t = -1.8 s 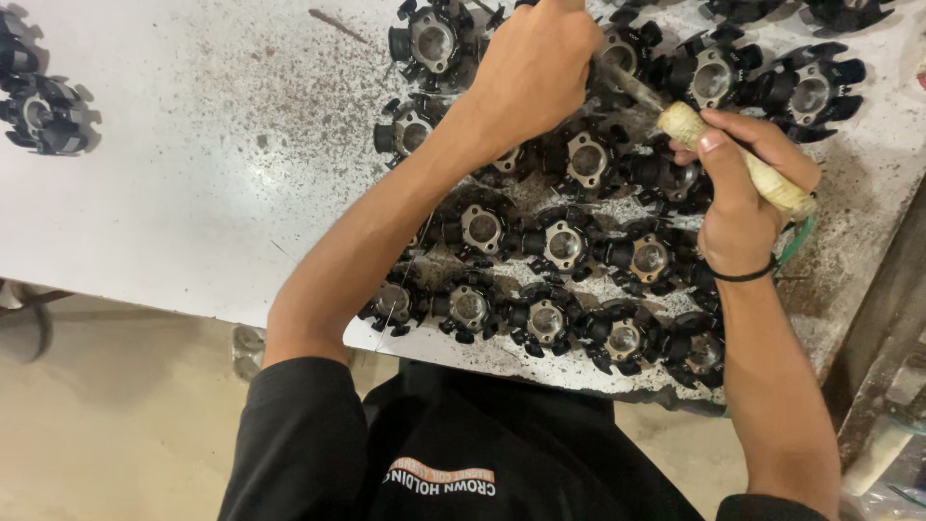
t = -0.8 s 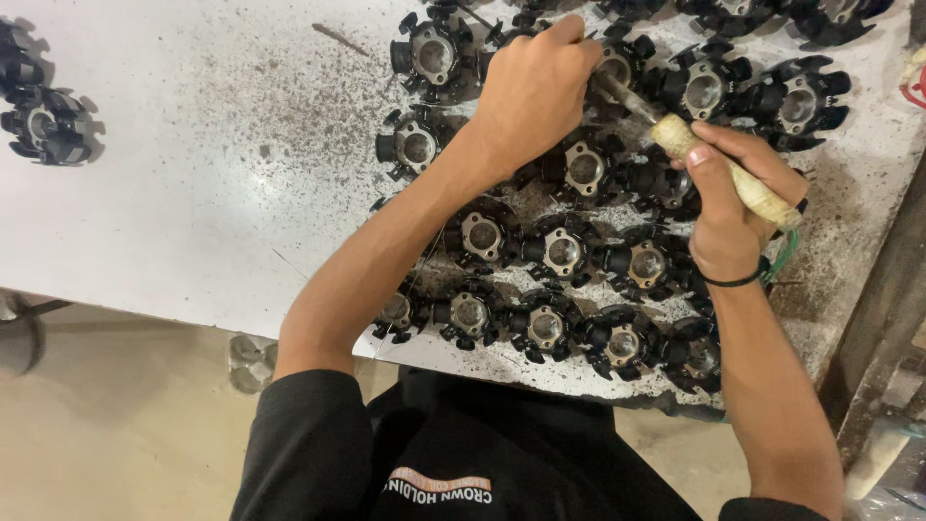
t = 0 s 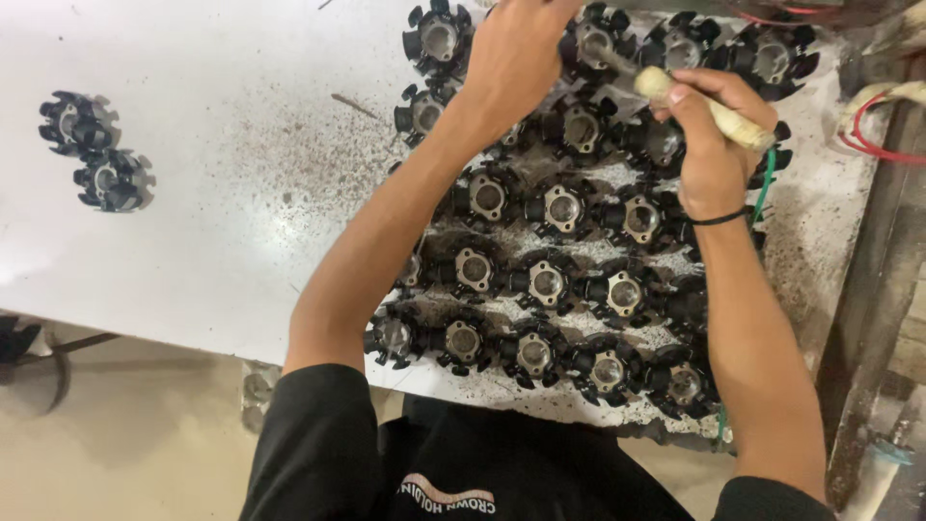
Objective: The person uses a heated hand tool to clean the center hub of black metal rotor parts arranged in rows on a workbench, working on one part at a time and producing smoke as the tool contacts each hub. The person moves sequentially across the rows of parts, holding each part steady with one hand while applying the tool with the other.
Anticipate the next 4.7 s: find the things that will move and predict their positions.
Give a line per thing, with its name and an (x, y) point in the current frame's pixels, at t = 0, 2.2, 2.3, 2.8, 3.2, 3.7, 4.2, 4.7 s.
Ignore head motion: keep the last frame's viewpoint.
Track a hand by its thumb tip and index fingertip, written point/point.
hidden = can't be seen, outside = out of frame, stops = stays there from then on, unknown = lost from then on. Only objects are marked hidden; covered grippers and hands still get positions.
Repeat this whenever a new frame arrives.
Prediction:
soldering iron with cream taped handle: (677, 98) (759, 114) (758, 114) (746, 123) stops
thin solder wire: (573, 17) hidden (652, 44) (645, 56) (656, 50) stops
right hand: (683, 91)/(680, 78) (779, 112)/(773, 103) (776, 112)/(772, 102) (758, 120)/(753, 113) (759, 120)/(752, 111) (758, 123)/(754, 112) (760, 125)/(759, 115) (751, 125)/(753, 115)

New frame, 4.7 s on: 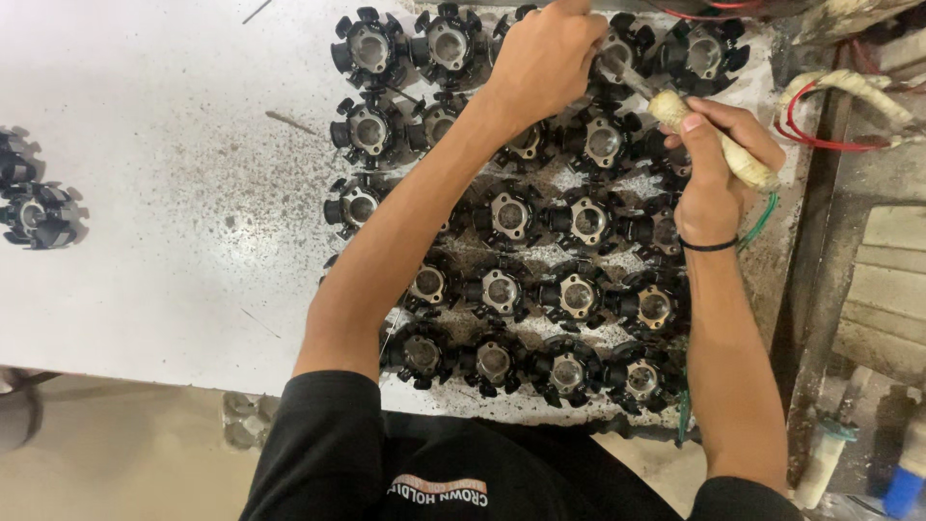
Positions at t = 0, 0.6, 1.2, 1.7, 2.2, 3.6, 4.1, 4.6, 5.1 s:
soldering iron with cream taped handle: (684, 120) (679, 209) (672, 207) (670, 212) (674, 212) (665, 294) (662, 301) (662, 302) (681, 356)
thin solder wire: (598, 49) (582, 131) (588, 131) (585, 137) (587, 138) (571, 221) (572, 221) (576, 222) (557, 249)
left hand: (586, 48)/(589, 46) (566, 135)/(575, 129) (573, 132)/(576, 131) (571, 137)/(581, 135) (571, 136)/(578, 137) (554, 231)/(560, 225) (557, 233)/(563, 225) (555, 233)/(565, 221) (538, 268)/(546, 250)
right hand: (691, 119)/(692, 108) (685, 212)/(685, 195) (681, 212)/(680, 195) (680, 216)/(681, 199) (683, 217)/(687, 201) (676, 297)/(675, 289) (675, 306)/(675, 296) (676, 314)/(680, 302) (701, 374)/(713, 353)

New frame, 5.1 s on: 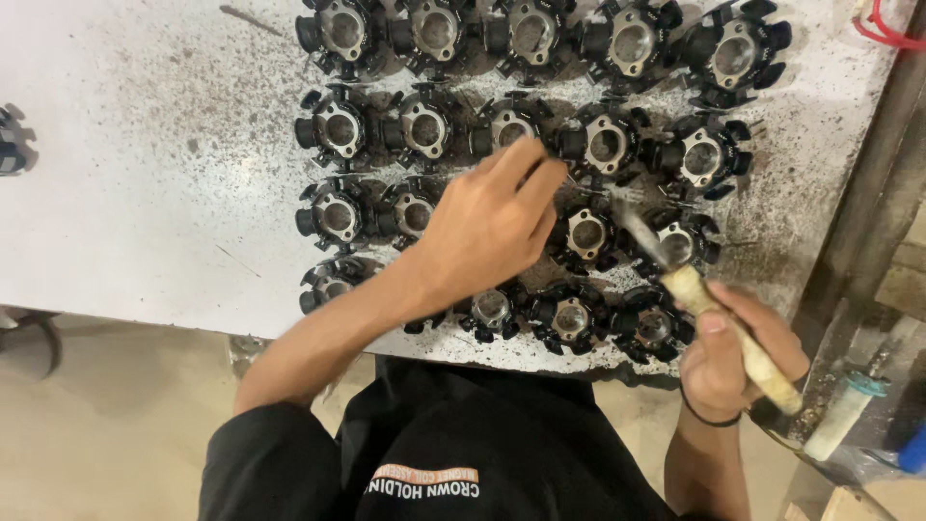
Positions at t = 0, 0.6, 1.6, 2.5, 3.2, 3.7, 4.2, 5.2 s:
soldering iron with cream taped handle: (699, 301) (659, 325) (636, 337) (630, 341) (865, 498) (895, 366) stops
soldering iron with blue handle: hidden hidden hidden hidden outside outside outside (688, 405)
thin solder wire: (567, 177) (574, 239) (567, 240) (571, 236) (563, 416) (574, 406) (587, 409) (672, 433)
left hand: (544, 200)/(554, 178) (549, 252)/(556, 242) (544, 263)/(558, 238) (548, 255)/(562, 236) (555, 410)/(571, 407) (564, 408)/(577, 405) (574, 403)/(589, 404) (653, 428)/(666, 426)
right hand: (719, 321)/(735, 298) (671, 341)/(708, 327) (637, 353)/(650, 336) (628, 360)/(641, 345) outside/(873, 500) (870, 405)/(899, 408) outside (706, 466)/(703, 376)

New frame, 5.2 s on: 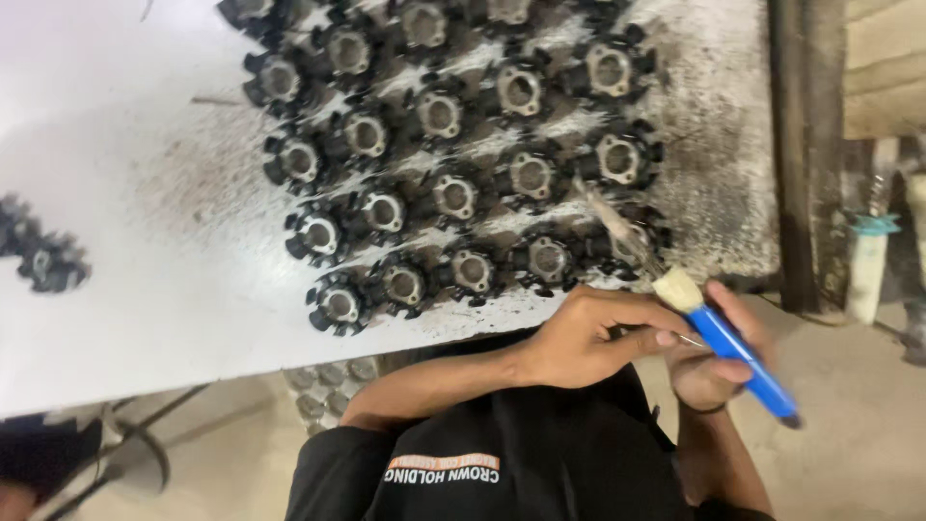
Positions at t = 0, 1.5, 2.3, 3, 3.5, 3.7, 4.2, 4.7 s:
soldering iron with blue handle: (697, 310) (727, 330) (699, 344) (664, 352) (662, 351) (656, 363) stops
thin solder wire: (686, 340) (703, 363) (552, 321) (531, 273) stops
left hand: (665, 341)/(679, 336) (688, 365)/(705, 360) (514, 315)/(549, 300) (512, 289)/(523, 271) stops
right hand: (747, 371)/(720, 285) (703, 339)/(738, 330) (717, 354)/(662, 309) (649, 359)/(652, 333) (644, 357)/(654, 334) (634, 371)/(648, 343) (644, 369)/(658, 348) (643, 366)/(651, 342)

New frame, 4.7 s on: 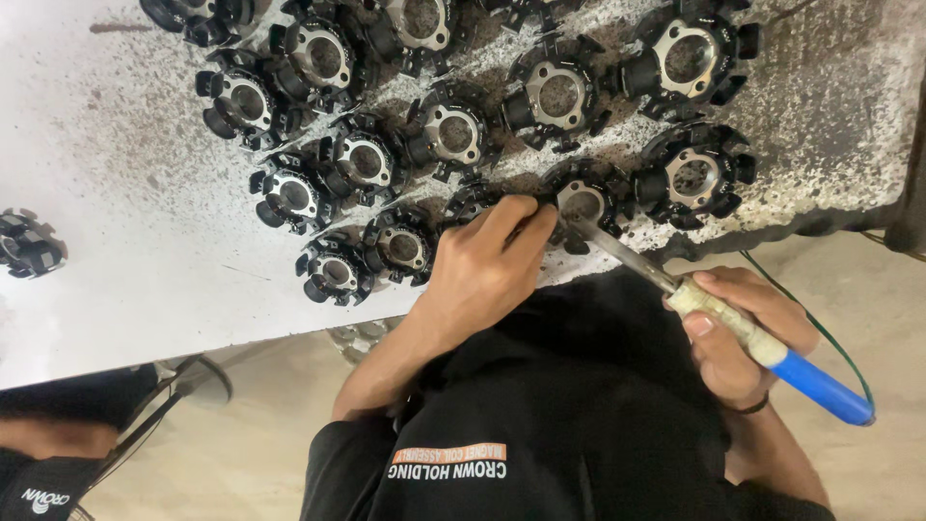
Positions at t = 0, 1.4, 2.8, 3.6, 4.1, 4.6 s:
soldering iron with blue handle: (723, 320) (829, 305) (883, 287) (800, 206) (808, 199) (812, 198)
thin solder wire: (558, 217) (649, 197) (653, 200) (629, 77) (638, 73) (636, 71)
left hand: (532, 238)/(548, 210) (623, 233)/(644, 193) (613, 230)/(648, 183) (588, 100)/(615, 71) (609, 103)/(628, 76) (609, 99)/(629, 72)
right hand: (696, 311)/(705, 279) (797, 294)/(825, 271) (887, 291)/(881, 264) (769, 192)/(805, 172) (781, 176)/(798, 159) (798, 184)/(828, 161)

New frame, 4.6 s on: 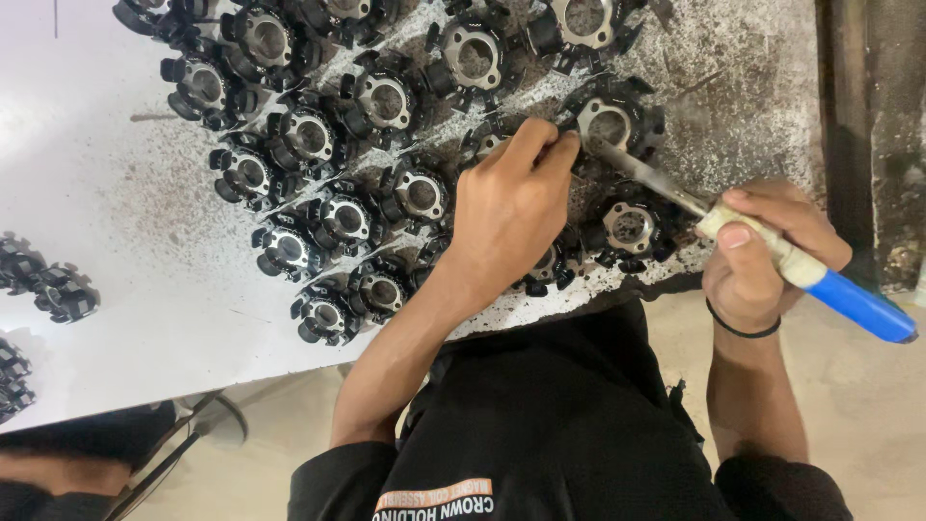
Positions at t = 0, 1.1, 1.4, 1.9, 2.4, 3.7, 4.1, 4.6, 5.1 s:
soldering iron with blue handle: (755, 242) (783, 116) (774, 113) (768, 100) (780, 97) outside outside stops
thin solder wire: (579, 139) outside (559, 19) (566, 18) (563, 13) outside outside outside outside
left hand: (559, 161)/(572, 140) outside (535, 45)/(544, 8) (545, 34)/(555, 22) (543, 30)/(554, 25) outside outside outside outside
right hand: (740, 229)/(767, 208) (755, 93)/(769, 69) (756, 89)/(772, 71) (745, 80)/(748, 63) (761, 75)/(762, 59) outside outside outside outside

